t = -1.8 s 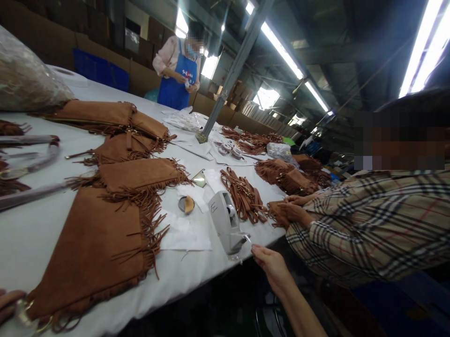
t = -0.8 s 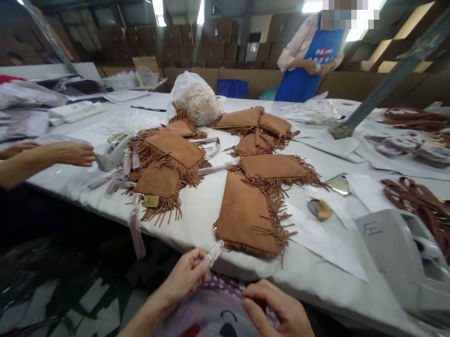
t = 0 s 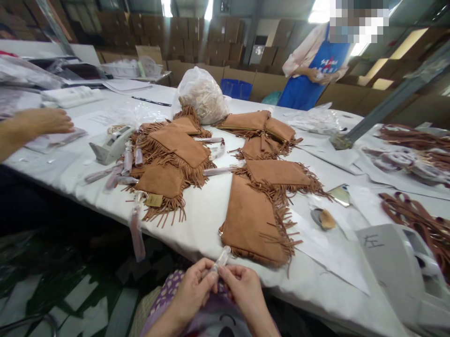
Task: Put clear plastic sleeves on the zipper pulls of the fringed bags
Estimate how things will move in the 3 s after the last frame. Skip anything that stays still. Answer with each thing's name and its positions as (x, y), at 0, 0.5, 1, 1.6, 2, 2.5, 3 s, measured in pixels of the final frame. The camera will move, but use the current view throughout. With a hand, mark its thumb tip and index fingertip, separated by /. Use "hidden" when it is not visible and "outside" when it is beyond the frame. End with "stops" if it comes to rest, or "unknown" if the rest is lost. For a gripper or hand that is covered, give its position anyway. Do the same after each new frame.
brown fringed suede bag: (256, 221) (256, 221) (256, 221) (256, 221) (261, 226) (254, 231) (250, 230)
long clear plastic strap sleeve: (221, 261) (221, 262) (218, 265) (219, 259) (233, 271) (230, 293) (230, 293)
left hand: (218, 269)/(220, 273) (215, 263)/(216, 259) (218, 262)/(217, 272) (219, 262)/(208, 267) (230, 274)/(224, 269) (223, 245)/(217, 235) (233, 250)/(228, 247)
right hand: (219, 263)/(220, 275) (219, 262)/(228, 279) (243, 268)/(239, 270) (223, 265)/(219, 252) (235, 264)/(226, 250) (271, 268)/(271, 251) (253, 263)/(260, 244)

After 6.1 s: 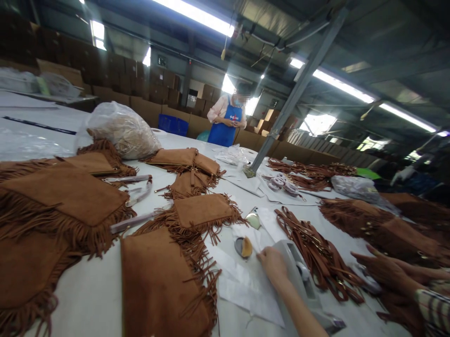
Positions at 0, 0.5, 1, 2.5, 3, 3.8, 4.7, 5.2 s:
brown fringed suede bag: hidden hidden (164, 295) (152, 288) (151, 291) (152, 287) (147, 291) (152, 284)
small clear plastic sleeve: hidden (253, 245) (221, 276) (176, 293) (161, 309) (172, 322) (184, 301) (170, 313)
right hand: (261, 253)/(262, 258) (262, 250)/(261, 257) (224, 277)/(227, 286) (160, 311)/(157, 305) (153, 320)/(148, 330) outside (156, 333)/outside outside

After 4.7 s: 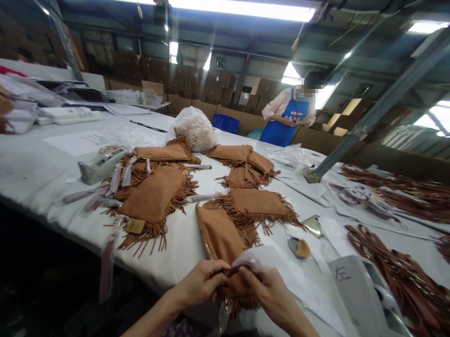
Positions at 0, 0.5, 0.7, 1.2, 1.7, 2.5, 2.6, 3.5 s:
small clear plastic sleeve: (255, 259) (241, 265) (236, 264) (238, 268) stops
left hand: (231, 276)/(234, 280) (224, 289)/(223, 270) (223, 292)/(224, 276) (223, 305)/(227, 269) (226, 278)/(220, 276) (226, 297)/(230, 274) (225, 283)/(227, 282) (230, 278)/(226, 283)
right hand: (238, 267)/(237, 281) (228, 289)/(226, 287) (238, 269)/(234, 281) (221, 286)/(219, 281) (229, 283)/(228, 266) (226, 276)/(225, 275) (227, 276)/(225, 278) (228, 274)/(231, 287)

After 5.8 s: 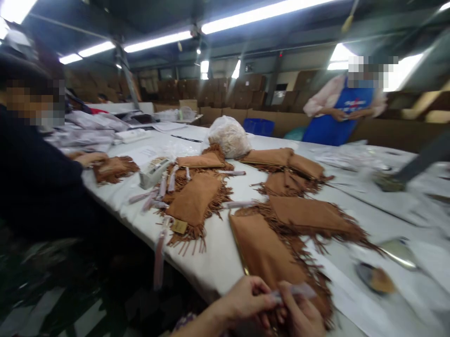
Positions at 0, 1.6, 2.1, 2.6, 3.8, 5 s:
brown fringed suede bag: (271, 262) hidden (270, 273) (270, 263) (271, 265) (273, 268)
small clear plastic sleeve: (292, 294) hidden (288, 304) (289, 303) (274, 281) (288, 293)
piece of clear tape: hidden outside outside (273, 305) hidden hidden

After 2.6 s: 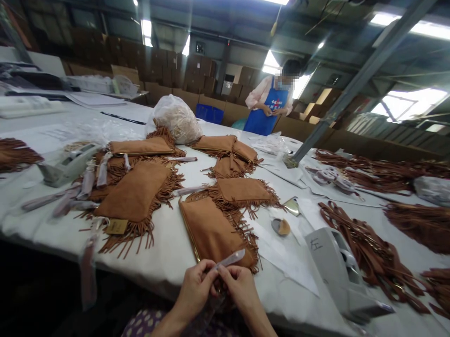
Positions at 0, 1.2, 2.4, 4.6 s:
brown fringed suede bag: (217, 234) (217, 235) (218, 238) (144, 193)
small clear plastic sleeve: (230, 260) (219, 248) (229, 254) hidden
left hand: (219, 268)/(219, 271) (209, 257)/(206, 259) (203, 260)/(202, 253) (194, 170)/(191, 169)
right hand: (219, 264)/(222, 283) (216, 259)/(211, 264) (216, 253)/(203, 248) unknown

